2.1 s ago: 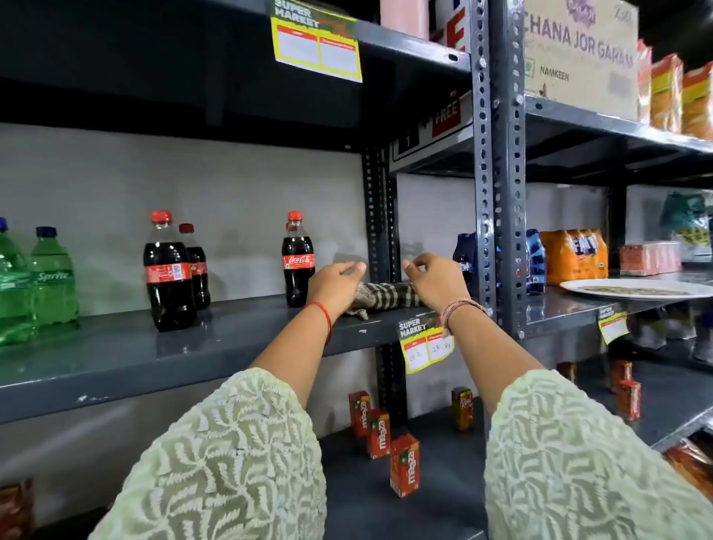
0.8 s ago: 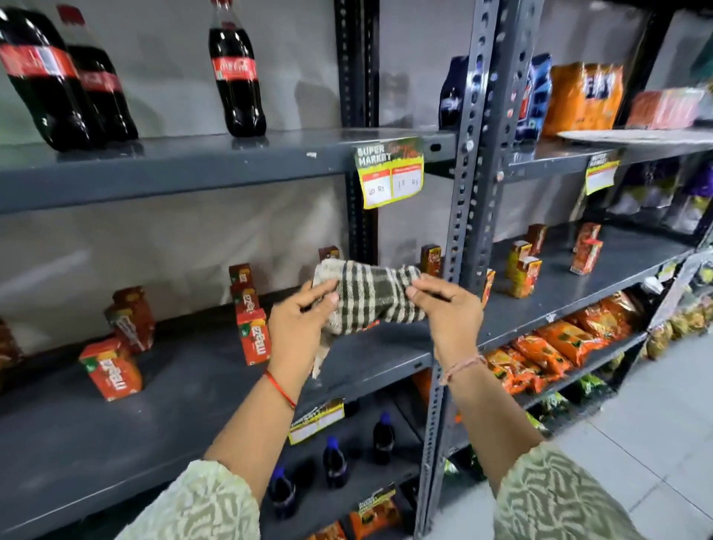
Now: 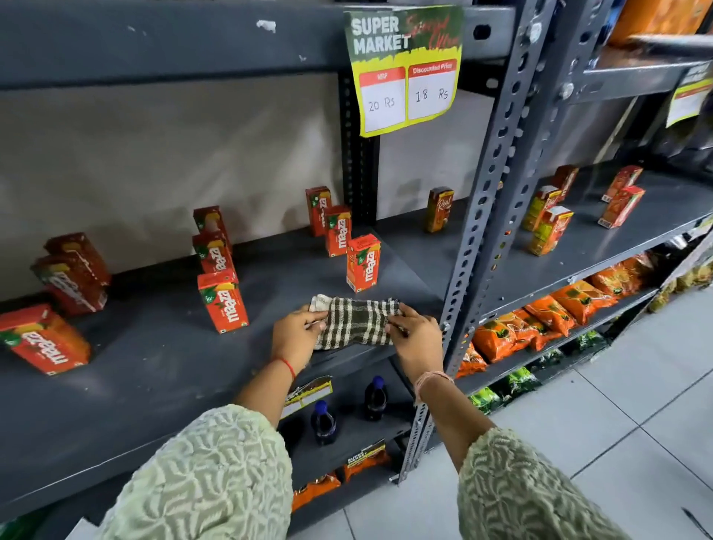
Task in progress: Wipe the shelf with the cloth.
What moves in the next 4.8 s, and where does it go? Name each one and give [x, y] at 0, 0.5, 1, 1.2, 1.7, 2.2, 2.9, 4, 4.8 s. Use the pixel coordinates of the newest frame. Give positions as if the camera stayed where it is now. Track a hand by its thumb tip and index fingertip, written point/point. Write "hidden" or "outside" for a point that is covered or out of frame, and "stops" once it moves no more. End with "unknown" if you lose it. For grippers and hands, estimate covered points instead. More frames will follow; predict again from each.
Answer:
black and white checkered cloth: [355, 322] [339, 316] [274, 345] [297, 336] [183, 363] [176, 361] outside outside outside
left hand: [322, 324]/[324, 312] [118, 439]/[97, 414] [20, 497]/outside outside outside outside outside outside outside
right hand: [390, 325]/[389, 318] [334, 320]/[332, 294] [259, 360]/[283, 330] [282, 350]/[310, 327] [172, 368]/[195, 347] [163, 369]/[190, 347] outside outside outside

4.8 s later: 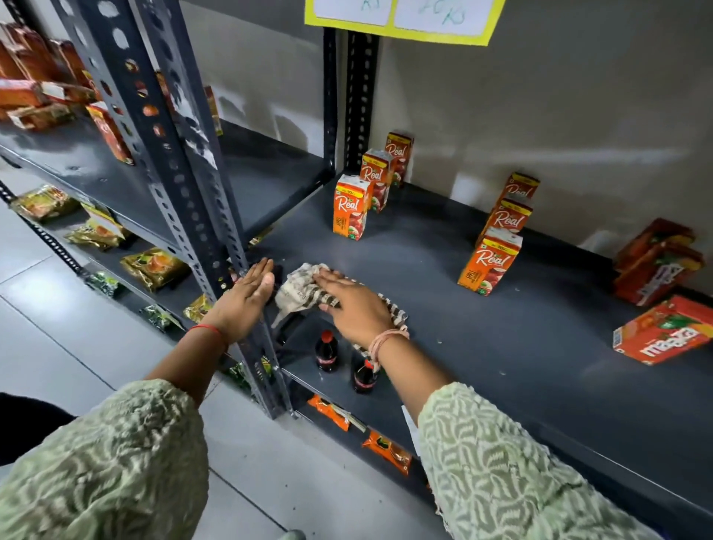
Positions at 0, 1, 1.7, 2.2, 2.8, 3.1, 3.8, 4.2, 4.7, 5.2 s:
black and white checkered cloth: [316, 294] [338, 342] [445, 226] [408, 232] [410, 370] [569, 329] [546, 272] [534, 395] outside outside
left hand: [273, 277]/[274, 259] [300, 284]/[299, 262] [332, 290]/[320, 256] [329, 286]/[321, 254] [373, 295]/[372, 269] [444, 322]/[435, 291] [474, 334]/[445, 289] [459, 335]/[450, 300] [579, 405]/[560, 381] [619, 409]/[576, 380]
right hand: [320, 302]/[314, 269] [344, 349]/[333, 314] [419, 237]/[450, 209] [400, 247]/[399, 218] [451, 389]/[407, 359] [566, 350]/[579, 321] [540, 280]/[542, 255] [538, 428]/[519, 380] outside [701, 331]/outside

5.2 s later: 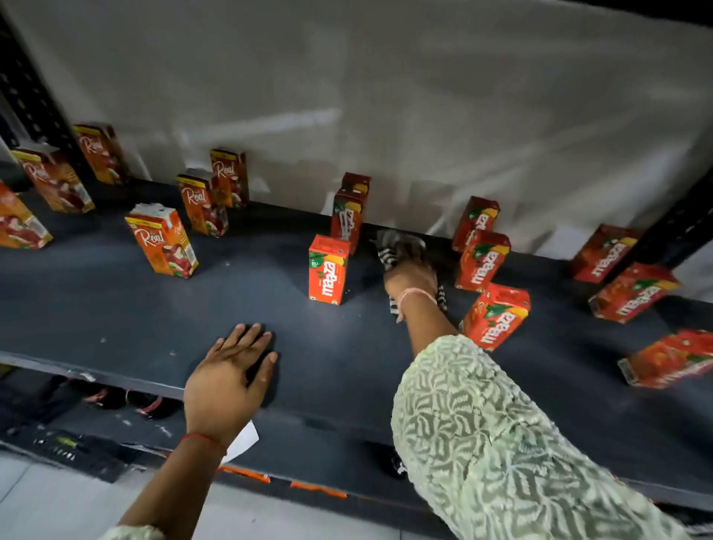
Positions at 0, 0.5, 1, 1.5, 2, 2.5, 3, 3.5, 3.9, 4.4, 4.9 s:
black and white checkered cloth: [402, 255] [360, 367] [554, 424] [553, 302] [531, 394] [660, 432] [505, 441] [391, 371] [298, 394] [455, 450] [586, 422]
left hand: [271, 354]/[268, 338] [268, 355]/[267, 331] [373, 376]/[370, 353] [434, 387]/[417, 360] [420, 386]/[416, 358] [422, 388]/[417, 358] [407, 394]/[409, 366] [263, 371]/[252, 339] [194, 375]/[192, 346] [346, 401]/[346, 366] [489, 422]/[470, 386]
right hand: [390, 264]/[400, 236] [373, 387]/[354, 349] [568, 442]/[559, 405] [545, 315]/[559, 283] [540, 420]/[523, 377] [679, 447]/[670, 404] [521, 465]/[495, 423] [404, 385]/[394, 345] [311, 406]/[289, 377] [477, 457]/[448, 429] [597, 443]/[586, 388]

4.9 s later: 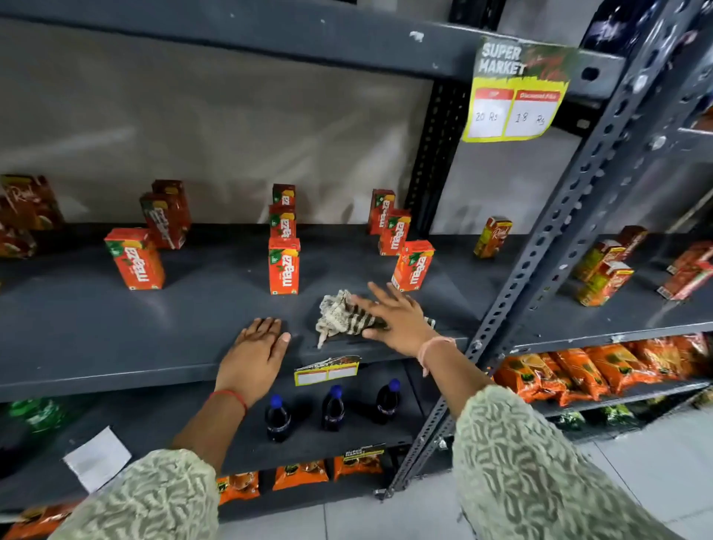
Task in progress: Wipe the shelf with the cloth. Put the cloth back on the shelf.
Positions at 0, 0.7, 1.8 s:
black and white checkered cloth: [356, 317] [378, 330] [498, 2]
left hand: [284, 335]/[277, 319] [350, 323]/[335, 317] outside
right hand: [364, 328]/[354, 295] [402, 331]/[416, 336] [531, 6]/outside

